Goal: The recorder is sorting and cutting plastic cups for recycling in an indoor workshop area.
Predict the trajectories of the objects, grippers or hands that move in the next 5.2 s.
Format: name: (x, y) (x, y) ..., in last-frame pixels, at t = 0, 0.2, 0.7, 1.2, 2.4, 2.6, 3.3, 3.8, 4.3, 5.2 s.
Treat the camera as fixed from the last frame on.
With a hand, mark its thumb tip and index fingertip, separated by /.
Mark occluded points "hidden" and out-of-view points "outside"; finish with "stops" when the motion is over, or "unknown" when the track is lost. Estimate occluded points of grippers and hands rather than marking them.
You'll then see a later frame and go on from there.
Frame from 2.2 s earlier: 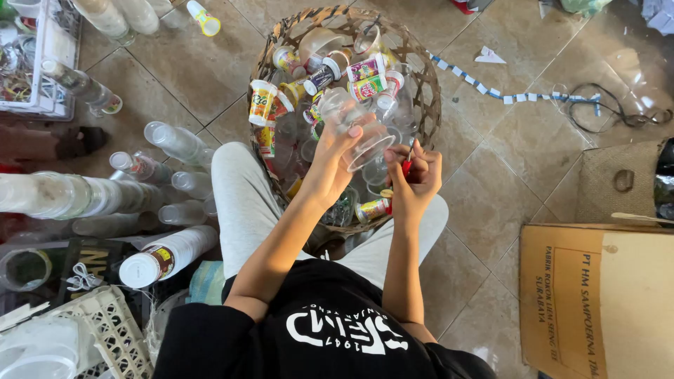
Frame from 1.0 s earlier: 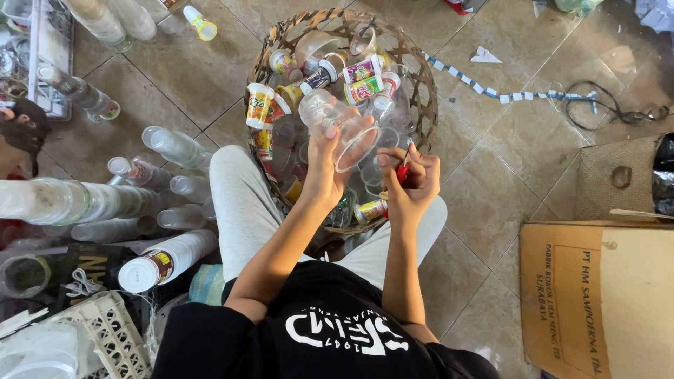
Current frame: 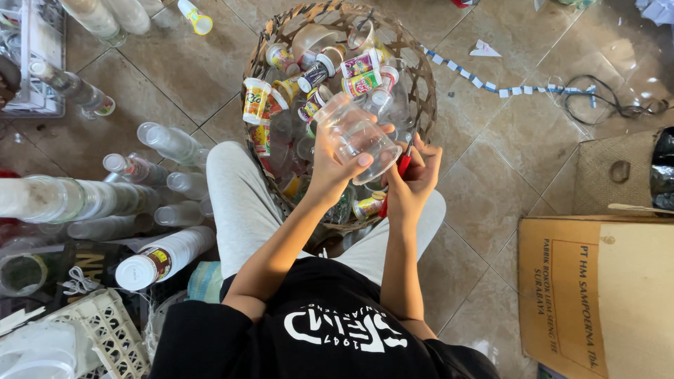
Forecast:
clear plastic cup: (357, 138) (357, 137) (341, 125) (320, 115) (346, 137) (345, 138) (344, 132) (340, 126) (335, 130) (328, 149)
red-handled utility knife: (402, 165) (401, 167) (399, 171) (402, 169) (390, 182) (380, 187) (384, 179) (377, 188) (369, 192) (380, 180)
left hand: (373, 162)/(349, 100) (370, 158)/(350, 98) (327, 117)/(342, 104) (310, 112)/(324, 109) (327, 120)/(347, 116) (322, 116)/(346, 122) (323, 117)/(342, 110) (325, 110)/(342, 97) (309, 103)/(336, 95) (306, 116)/(320, 115)
right hand: (387, 154)/(415, 146) (387, 155)/(415, 146) (380, 159)/(411, 150) (385, 156)/(410, 144) (369, 168)/(376, 173) (360, 178)/(366, 184) (367, 163)/(376, 173) (357, 181)/(362, 184) (350, 184)/(352, 184) (366, 166)/(367, 171)

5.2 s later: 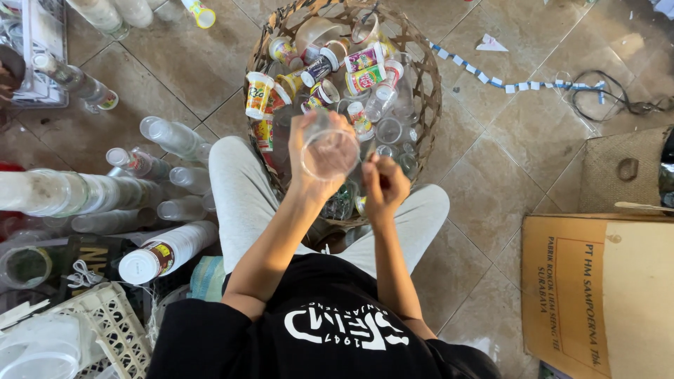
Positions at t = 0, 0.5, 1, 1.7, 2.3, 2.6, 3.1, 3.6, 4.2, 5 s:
clear plastic cup: (329, 147) (333, 146) (335, 148) (341, 151) (335, 147) (342, 145) (352, 151) (359, 149) (359, 146) (346, 149)
red-handled utility knife: (381, 179) (370, 187) (398, 185) (401, 186) (386, 189) (395, 179) (390, 182) (409, 180) (376, 193) (385, 191)
left hand: (307, 114)/(321, 113) (313, 113)/(326, 121) (316, 112)/(330, 120) (328, 117)/(338, 128) (319, 113)/(327, 125) (336, 110)/(340, 117) (339, 113)/(353, 124) (346, 114)/(358, 121) (372, 138)/(355, 131) (363, 141)/(322, 115)
right hand: (368, 164)/(368, 170) (350, 182)/(354, 182) (380, 176)/(384, 180) (383, 176)/(388, 176) (367, 183)/(377, 191) (378, 171)/(388, 180) (370, 174)/(377, 181) (393, 168)/(402, 180) (355, 179)/(360, 181) (376, 176)/(375, 180)

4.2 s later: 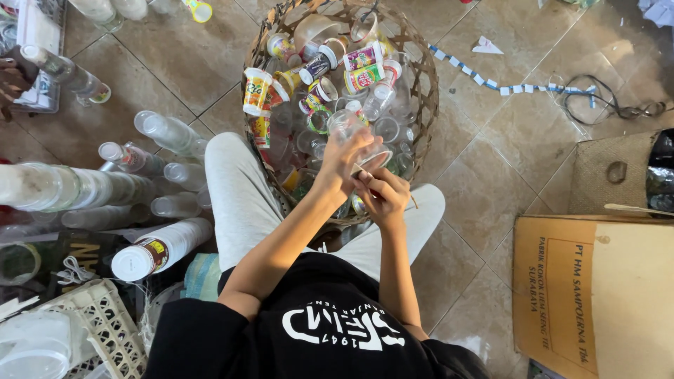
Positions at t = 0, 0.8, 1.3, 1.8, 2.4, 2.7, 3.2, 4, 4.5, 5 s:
clear plastic cup: (359, 143) (347, 146) (353, 154) (350, 155) (348, 169) (345, 166) (344, 160) (356, 177) (367, 190) (363, 163)
red-handled utility knife: (376, 191) (385, 189) (374, 200) (374, 204) (378, 211) (376, 211) (374, 205) (386, 210) (384, 213) (382, 216)
left hand: (373, 135)/(355, 129) (365, 138)/(323, 111) (374, 156)/(327, 116) (385, 159)/(324, 116) (380, 187)/(330, 128) (366, 182)/(332, 134) (367, 169)/(332, 124) (393, 203)/(345, 138) (394, 212)/(347, 149) (387, 179)/(358, 128)
right hand: (355, 176)/(360, 178) (376, 174)/(375, 178) (396, 179)/(387, 189) (395, 180)/(390, 191) (401, 186)/(397, 198) (393, 190)/(389, 202) (393, 183)/(387, 192) (408, 202)/(406, 211) (384, 202)/(409, 183) (406, 195)/(401, 204)

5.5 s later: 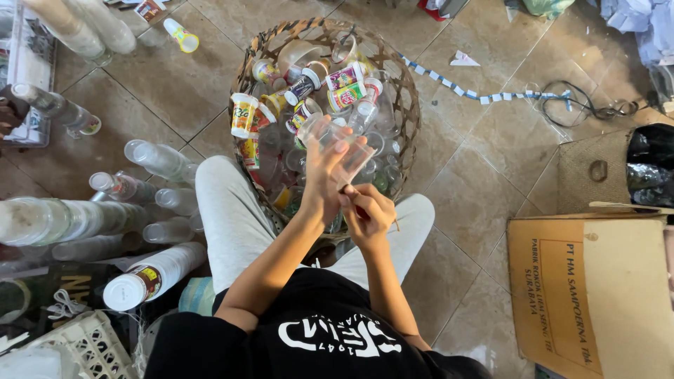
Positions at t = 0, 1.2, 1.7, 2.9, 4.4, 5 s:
clear plastic cup: (336, 148) (331, 169) (328, 165) (322, 165) (346, 180) (344, 160)
red-handled utility knife: (362, 207) (382, 205) (375, 207) (377, 202) (371, 218) (367, 209)
left hand: (343, 142)/(327, 118) (359, 167)/(307, 132) (357, 164)/(302, 133) (349, 163)/(292, 133) (377, 194)/(340, 151) (348, 174)/(338, 126)
right hand: (340, 193)/(346, 198) (369, 197)/(373, 211) (365, 196)/(364, 204) (362, 190)/(364, 199) (385, 205)/(383, 217) (376, 189)/(372, 203)

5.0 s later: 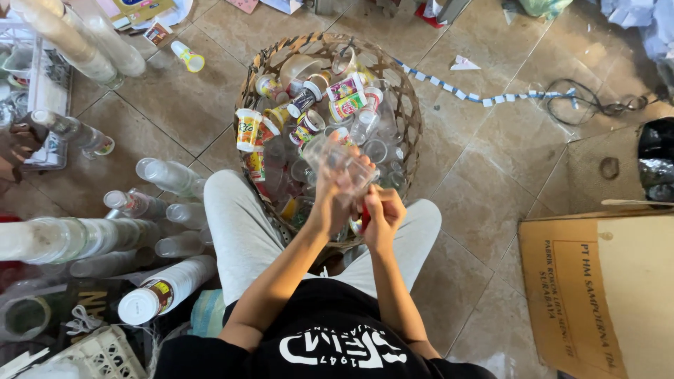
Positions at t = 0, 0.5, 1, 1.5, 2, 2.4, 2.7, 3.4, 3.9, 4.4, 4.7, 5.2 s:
clear plastic cup: (340, 166) (337, 153) (330, 158) (321, 141) (329, 120) (322, 157) (336, 167) (332, 172) (335, 174) (332, 174) (329, 172) (323, 169)
red-handled utility knife: (365, 215) (357, 203) (356, 199) (383, 175) (389, 153) (386, 193) (391, 202) (388, 202) (383, 213) (391, 204) (390, 205) (384, 200)
left hand: (344, 181)/(333, 133) (332, 154)/(337, 141) (326, 156)/(344, 141) (304, 131)/(319, 124) (300, 111)/(321, 97) (305, 151)/(320, 135) (319, 159)/(335, 146) (316, 160)/(332, 154) (320, 160)/(338, 154) (310, 159)/(331, 151) (307, 157)/(328, 148) (304, 158)/(319, 150)
right hand: (373, 194)/(370, 208) (334, 187)/(340, 195) (334, 186)/(344, 198) (354, 168)/(375, 159) (369, 143)/(395, 130) (369, 182)/(392, 169) (372, 190)/(394, 181) (366, 186)/(392, 187) (376, 189)/(403, 186) (374, 190)/(401, 188) (373, 191)/(396, 185) (365, 190)/(387, 176)

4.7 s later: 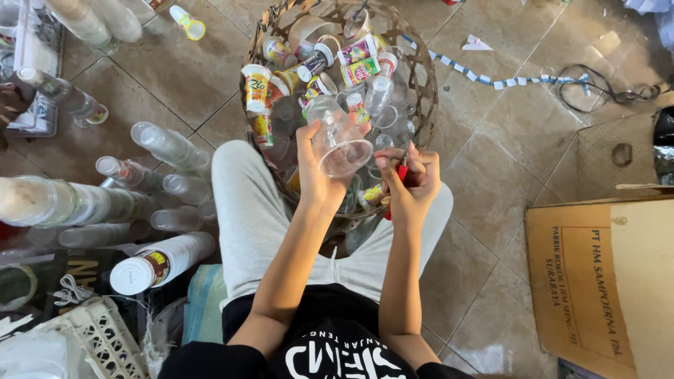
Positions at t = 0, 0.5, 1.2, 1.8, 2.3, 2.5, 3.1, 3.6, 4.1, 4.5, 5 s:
clear plastic cup: (338, 137) (332, 134) (340, 135) (342, 139) (315, 129) (322, 131) (325, 131) (317, 128) (305, 135) (298, 142) (313, 149)
red-handled utility knife: (400, 174) (394, 169) (392, 172) (392, 179) (399, 167) (363, 172) (357, 174) (374, 189) (353, 200) (358, 191) (364, 194)
left hand: (317, 119)/(338, 112) (313, 119)/(329, 115) (320, 121)/(343, 112) (320, 122)/(351, 115) (291, 117)/(312, 107) (300, 112)/(321, 109) (310, 121)/(323, 110) (321, 129)/(318, 104) (283, 137)/(298, 94) (262, 131)/(291, 104) (285, 149)/(312, 114)
right hand: (383, 159)/(408, 153) (374, 158)/(398, 144) (375, 159)/(393, 159) (378, 161)/(404, 159) (376, 160)/(379, 159) (345, 180)/(355, 162) (342, 176)/(353, 172) (373, 163)/(373, 174) (331, 197)/(340, 203) (344, 187)/(357, 180) (348, 175)/(369, 172)

